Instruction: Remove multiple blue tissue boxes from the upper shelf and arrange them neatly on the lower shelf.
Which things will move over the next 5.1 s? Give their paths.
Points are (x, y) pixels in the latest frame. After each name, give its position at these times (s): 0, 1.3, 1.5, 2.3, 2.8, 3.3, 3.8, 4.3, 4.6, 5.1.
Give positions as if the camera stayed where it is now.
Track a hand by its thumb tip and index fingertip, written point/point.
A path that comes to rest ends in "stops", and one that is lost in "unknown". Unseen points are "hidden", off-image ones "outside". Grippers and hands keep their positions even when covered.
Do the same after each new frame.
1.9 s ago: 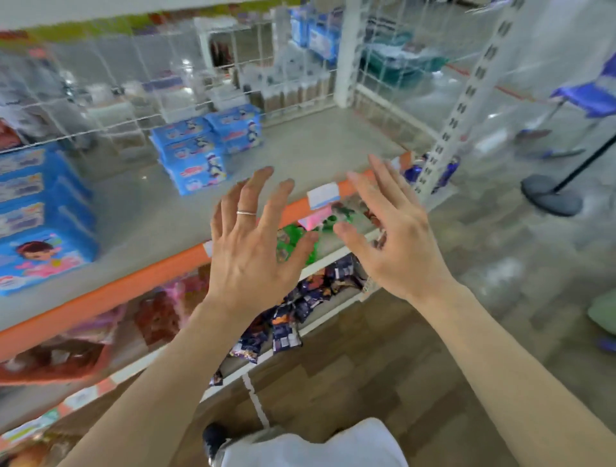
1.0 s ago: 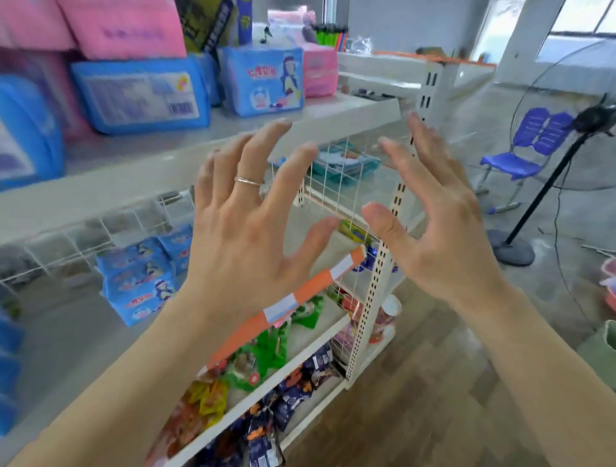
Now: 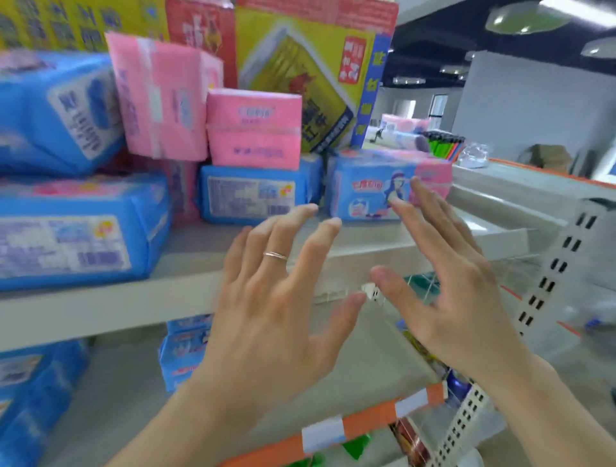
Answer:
small light-blue tissue pack with red lettering: (372, 186) (417, 158) (430, 192) outside outside outside (248, 450) (212, 422) (261, 382) (263, 344)
left hand: (356, 287)/(330, 221) (428, 182)/(399, 169) (443, 224)/(422, 203) outside outside outside outside/(223, 457) (189, 448)/(188, 419) (242, 403)/(231, 375) (229, 366)/(224, 358)
right hand: (376, 266)/(394, 197) (471, 171)/(505, 119) (495, 215)/(477, 194) outside outside outside/(311, 457) (274, 457)/(276, 421) (231, 436)/(234, 416) (275, 402)/(279, 386) (266, 364)/(289, 332)

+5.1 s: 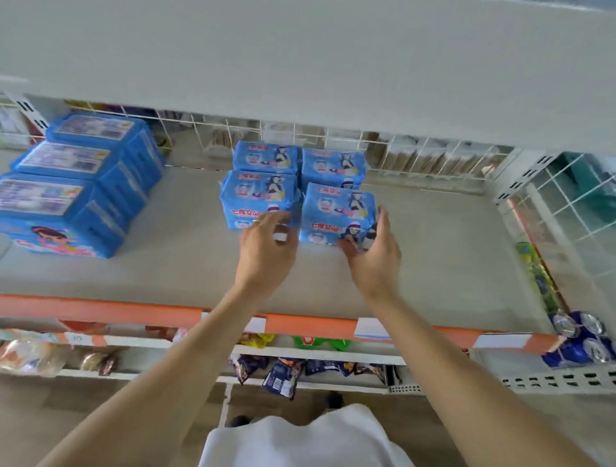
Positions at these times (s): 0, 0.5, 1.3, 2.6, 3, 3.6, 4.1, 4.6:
small light-blue tissue pack with red lettering: (337, 216) (325, 205) (329, 198) (328, 208) stops
left hand: (293, 228)/(289, 217) (259, 211)/(224, 187) (257, 203)/(228, 185) (250, 228)/(214, 188) (269, 331)/(267, 264) (372, 449)/(357, 351) outside unknown
right hand: (335, 239)/(372, 212) (333, 226)/(350, 215) (333, 217)/(355, 208) (307, 253)/(354, 208) (283, 315)/(339, 267) (422, 447)/(453, 376) outside unknown

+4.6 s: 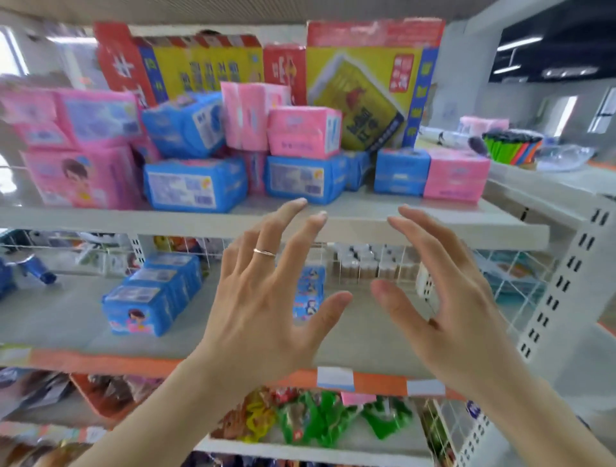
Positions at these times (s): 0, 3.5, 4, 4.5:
large blue tissue pack with cartoon girl: (195, 185) (189, 439) hidden hidden
left hand: (347, 288)/(319, 216) outside/(110, 444) unknown
right hand: (378, 279)/(388, 219) (208, 434)/(225, 406) unknown

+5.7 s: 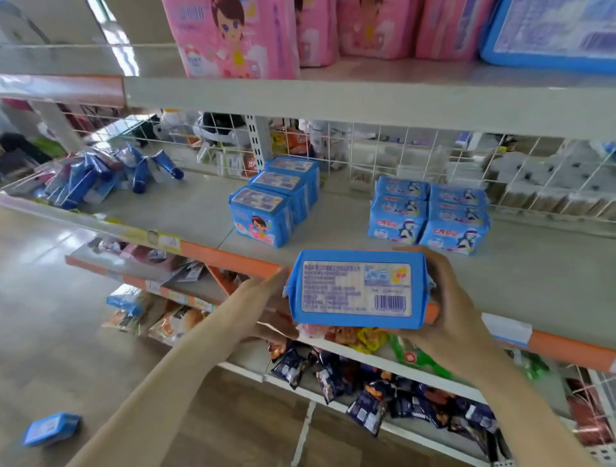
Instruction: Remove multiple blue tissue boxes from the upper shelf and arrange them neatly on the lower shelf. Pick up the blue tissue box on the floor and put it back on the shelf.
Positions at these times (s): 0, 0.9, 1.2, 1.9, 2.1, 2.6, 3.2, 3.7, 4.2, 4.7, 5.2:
large blue tissue pack with cartoon girl: (358, 289) (259, 254) (233, 249) (243, 233) (284, 226) (341, 197) (342, 189) stops
left hand: (293, 268)/(311, 291) (215, 249)/(232, 239) (200, 249)/(212, 238) (221, 244)/(219, 227) (251, 231)/(257, 212) (320, 200)/(315, 170) (325, 190)/(315, 176) (326, 184)/(320, 169) (268, 225)/(270, 198) (227, 278)/(228, 248) (67, 378)/(56, 358)
right hand: (377, 326)/(398, 253) (268, 249)/(272, 237) (224, 251)/(244, 232) (244, 233)/(257, 223) (280, 232)/(296, 223) (335, 201)/(375, 177) (346, 195)/(366, 178) (347, 188)/(366, 177) (292, 231)/(319, 213) (235, 264)/(258, 242) (74, 352)/(88, 319)

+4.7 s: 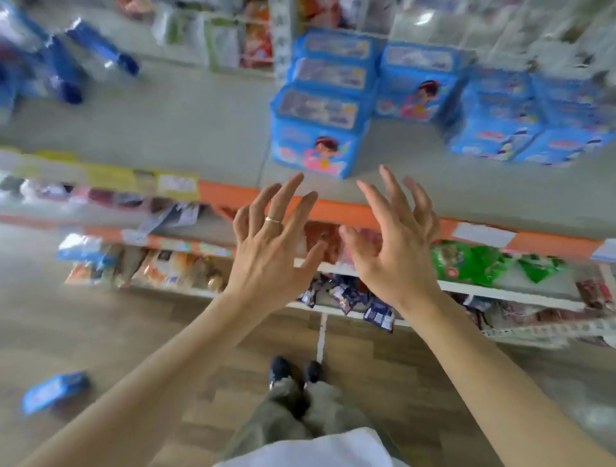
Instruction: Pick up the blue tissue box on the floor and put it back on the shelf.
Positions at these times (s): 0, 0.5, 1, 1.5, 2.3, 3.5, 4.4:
large blue tissue pack with cartoon girl: (55, 393) (55, 393) (55, 393) (55, 393) (45, 394) outside (539, 383)
left hand: (320, 241)/(308, 197) (101, 398)/(67, 378) outside (45, 419)/(9, 424) (54, 432)/(15, 447) outside outside/(487, 371)
right hand: (344, 224)/(360, 183) (104, 373)/(96, 323) outside (52, 394)/(33, 374) (51, 400)/(41, 384) outside outside

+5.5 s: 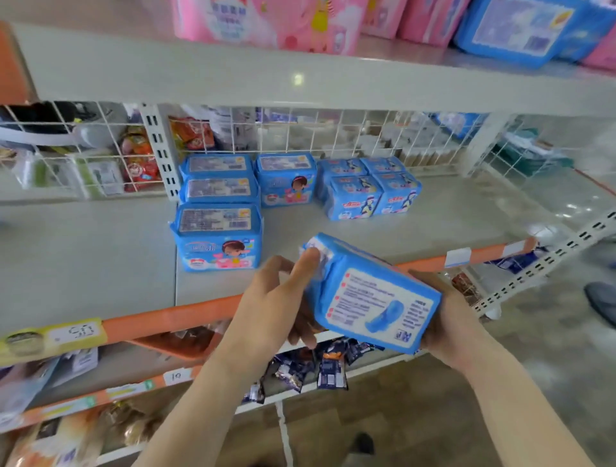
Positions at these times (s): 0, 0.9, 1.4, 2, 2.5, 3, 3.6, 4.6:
large blue tissue pack with cartoon girl: (371, 294) (452, 247) (461, 268) outside (483, 221) (340, 209) (323, 204) (302, 189)
left hand: (315, 248)/(308, 277) (367, 264)/(368, 267) (421, 265)/(385, 270) (585, 278)/(544, 229) (421, 272)/(396, 236) (311, 248)/(293, 220) (299, 224)/(274, 206) (346, 192)/(290, 166)
right hand: (405, 270)/(388, 287) (466, 227)/(430, 214) (542, 236)/(500, 213) (590, 280)/(528, 259) (467, 256)/(467, 222) (359, 243)/(354, 217) (336, 228)/(336, 208) (308, 209)/(320, 189)

